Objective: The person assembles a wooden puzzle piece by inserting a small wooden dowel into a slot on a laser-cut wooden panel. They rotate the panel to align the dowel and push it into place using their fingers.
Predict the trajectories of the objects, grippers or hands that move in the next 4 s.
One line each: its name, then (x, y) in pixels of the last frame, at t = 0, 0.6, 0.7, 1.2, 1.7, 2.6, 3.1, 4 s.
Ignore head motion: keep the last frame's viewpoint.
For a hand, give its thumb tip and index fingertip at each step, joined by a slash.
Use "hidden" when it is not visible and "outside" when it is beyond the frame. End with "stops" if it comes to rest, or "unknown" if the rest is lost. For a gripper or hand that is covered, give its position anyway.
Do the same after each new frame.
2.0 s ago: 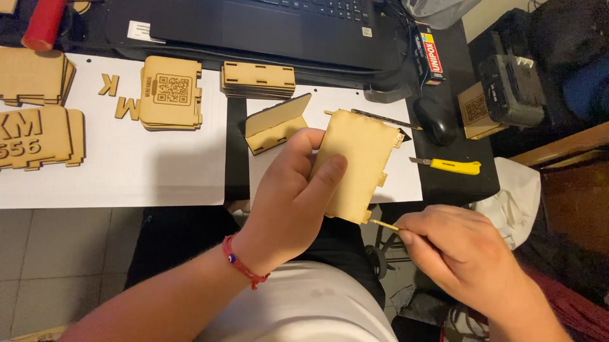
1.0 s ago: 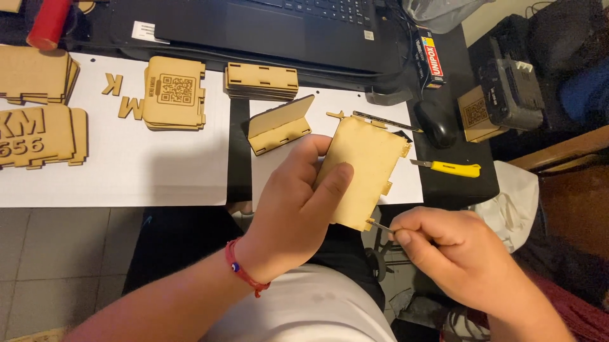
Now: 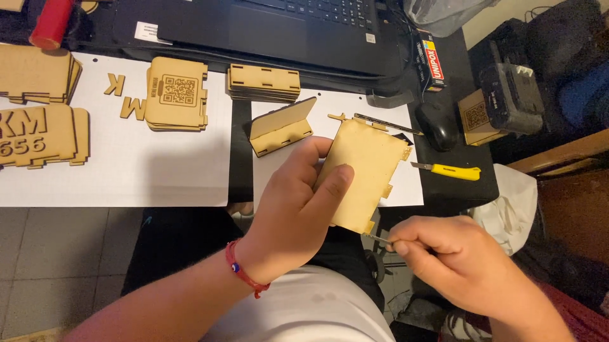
wooden panel with QR code and tabs: (363, 176) (363, 176) (362, 176) (367, 184) (369, 209) (355, 219) (352, 203) (360, 205)
thin wooden stick: (381, 239) (381, 240) (386, 240) (413, 230) (420, 236) (403, 230) (380, 216) (357, 222)
left hand: (344, 169)/(345, 163) (343, 168)/(343, 163) (343, 167)/(344, 162) (345, 164)/(361, 169) (358, 175)/(368, 206) (364, 209)/(364, 259) (374, 212)/(369, 245) (347, 175)/(360, 241)
right hand: (400, 244)/(393, 251) (403, 246)/(396, 251) (406, 246)/(398, 249) (426, 234)/(415, 232) (430, 247)/(416, 246) (424, 228)/(417, 220) (401, 228)/(391, 219) (382, 237)/(376, 234)

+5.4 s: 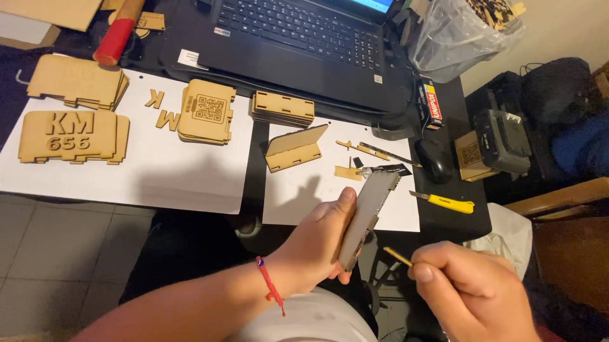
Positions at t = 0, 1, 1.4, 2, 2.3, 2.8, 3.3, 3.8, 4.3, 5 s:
wooden panel with QR code and tabs: (368, 219) (377, 228) (375, 223) (372, 222) (371, 217) (371, 222) (368, 222) (364, 218) (356, 214) (167, 155)
thin wooden stick: (399, 256) (383, 247) (389, 243) (399, 242) (402, 241) (388, 236) (389, 239) (387, 240) (382, 237) (516, 167)
left hand: (353, 188)/(356, 244) (361, 193)/(359, 245) (356, 191)/(359, 241) (353, 190)/(358, 237) (356, 194)/(359, 249) (354, 191)/(363, 240) (351, 190)/(356, 236) (342, 186)/(336, 232) (335, 182)/(334, 225) (188, 172)/(188, 164)
right hand: (418, 266)/(416, 279) (400, 247)/(409, 278) (411, 239)/(411, 269) (426, 248)/(422, 272) (422, 245)/(411, 255) (410, 245)/(406, 252) (411, 253)/(409, 260) (412, 256)/(412, 265) (404, 253)/(403, 262) (506, 182)/(503, 186)

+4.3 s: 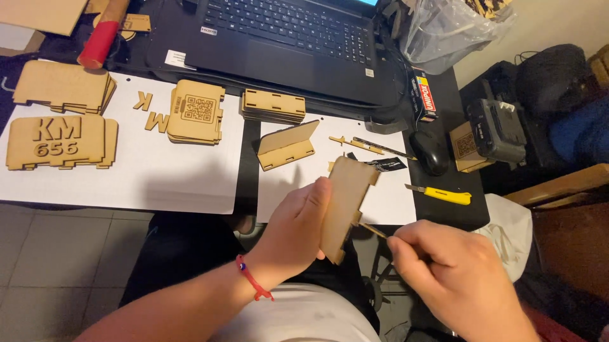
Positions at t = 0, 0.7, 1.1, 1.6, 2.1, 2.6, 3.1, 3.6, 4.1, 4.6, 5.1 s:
wooden panel with QR code and tabs: (347, 208) (153, 157) (256, 148) (264, 155) (236, 182) (294, 155) (315, 135) (336, 132) (339, 135) (310, 165) (298, 168)
thin wooden stick: (375, 231) (509, 155) (357, 186) (362, 180) (364, 180) (368, 178) (368, 178) (368, 178) (368, 178) hidden hidden
slotted wooden base with upright panel: (287, 146) (287, 146) (287, 146) (287, 146) (287, 146) (287, 146) (287, 146) (275, 147) (289, 160) (295, 154) (295, 154)
left hand: (325, 177)/(325, 221) (176, 173)/(175, 165) (234, 162)/(232, 164) (233, 159)/(243, 153) (206, 190)/(219, 184) (287, 148)/(285, 159) (276, 109)/(281, 121) (267, 127)/(267, 131) (275, 135)/(280, 135) (272, 135)/(281, 124) (261, 153)/(279, 155)
right hand: (397, 246)/(396, 255) (500, 170)/(497, 174) (376, 195)/(370, 192) (373, 190)/(371, 181) (377, 189)/(374, 179) (355, 184)/(358, 149) (345, 128)/(337, 125) (369, 131)/(365, 119) (377, 129)/(368, 120) (345, 166)/(343, 157) (331, 170)/(328, 162)

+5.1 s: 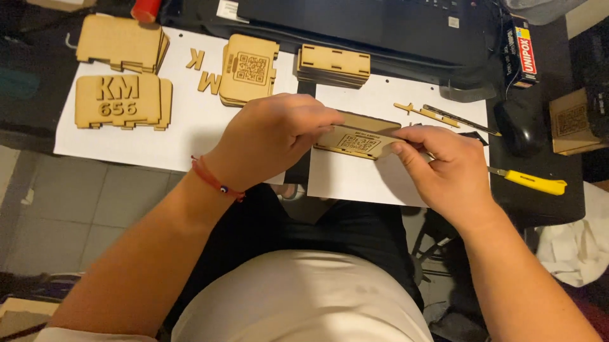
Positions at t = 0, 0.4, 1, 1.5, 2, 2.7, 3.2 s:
left hand: (319, 123)/(340, 125) (320, 124)/(338, 124) (317, 124)/(343, 122) (313, 129)/(342, 124) (328, 131)/(340, 123) (326, 130)/(340, 125) (326, 133)/(326, 133)
right hand: (397, 146)/(394, 136) (395, 144)/(393, 135) (394, 146)/(393, 136) (392, 147)/(390, 138) (387, 150)/(386, 142) (389, 153)/(396, 150) (384, 158)/(398, 155)

